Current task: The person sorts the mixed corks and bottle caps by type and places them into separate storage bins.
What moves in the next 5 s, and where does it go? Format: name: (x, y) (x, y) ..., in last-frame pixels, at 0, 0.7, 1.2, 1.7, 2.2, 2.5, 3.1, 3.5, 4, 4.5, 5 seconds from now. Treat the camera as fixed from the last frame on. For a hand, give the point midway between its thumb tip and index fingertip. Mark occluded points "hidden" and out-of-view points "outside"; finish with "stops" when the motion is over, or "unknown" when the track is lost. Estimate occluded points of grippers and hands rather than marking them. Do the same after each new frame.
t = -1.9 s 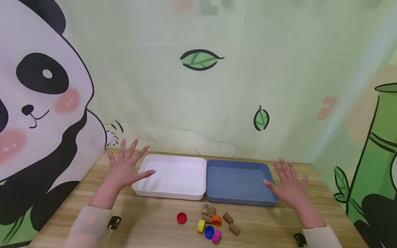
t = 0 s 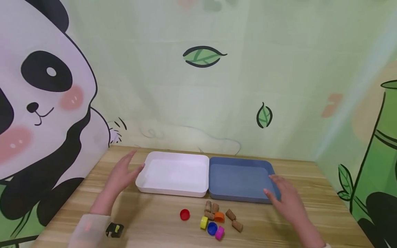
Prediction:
left hand: (142, 154) (140, 162) (139, 166) (137, 170) (139, 172) stops
right hand: (259, 178) (243, 199) (237, 209) (234, 214) (230, 217) (230, 219) (230, 220) (230, 219) (230, 220) (231, 218) (232, 214)

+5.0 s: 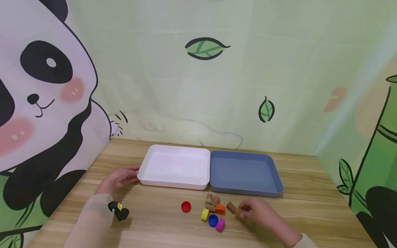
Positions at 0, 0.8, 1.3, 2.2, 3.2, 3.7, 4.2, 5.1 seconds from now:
brown cork: (239, 213) (244, 190) (249, 177) (250, 155) (248, 132) (249, 125) (245, 131) (243, 152)
right hand: (233, 207) (237, 187) (243, 174) (244, 153) (242, 131) (244, 125) (240, 130) (238, 150)

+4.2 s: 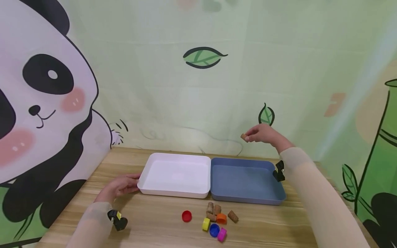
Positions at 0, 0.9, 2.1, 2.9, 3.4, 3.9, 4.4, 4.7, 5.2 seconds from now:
brown cork: (245, 137) (243, 158) (245, 170) (246, 173) (245, 174) (245, 174) (246, 174) (247, 172) (248, 167)
right hand: (239, 136) (238, 156) (239, 168) (240, 169) (241, 171) (240, 171) (241, 169) (245, 166) (244, 155)

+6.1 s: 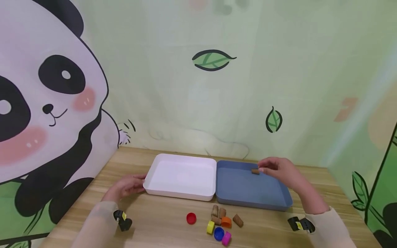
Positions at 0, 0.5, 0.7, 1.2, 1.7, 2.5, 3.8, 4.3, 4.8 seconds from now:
right hand: (251, 165) (249, 178) (249, 183) (244, 195) (238, 209) (234, 216) (233, 212) unknown

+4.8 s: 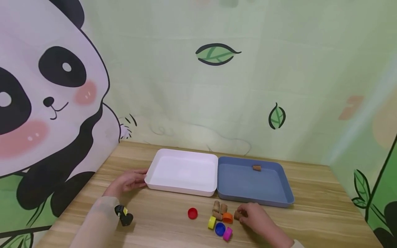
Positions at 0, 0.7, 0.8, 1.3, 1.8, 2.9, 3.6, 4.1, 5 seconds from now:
brown cork: hidden (241, 212) (242, 211) (246, 210) (248, 205) (250, 185) (257, 168) (261, 160) (266, 152)

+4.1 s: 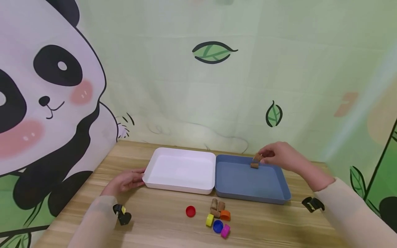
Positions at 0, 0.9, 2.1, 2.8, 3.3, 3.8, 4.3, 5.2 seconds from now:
brown cork: (257, 158) (263, 150) (256, 154) (250, 165) (249, 167) (250, 168) (251, 171) (252, 173)
right hand: (252, 156) (257, 149) (251, 153) (245, 164) (245, 165) (244, 166) (247, 170) (247, 170)

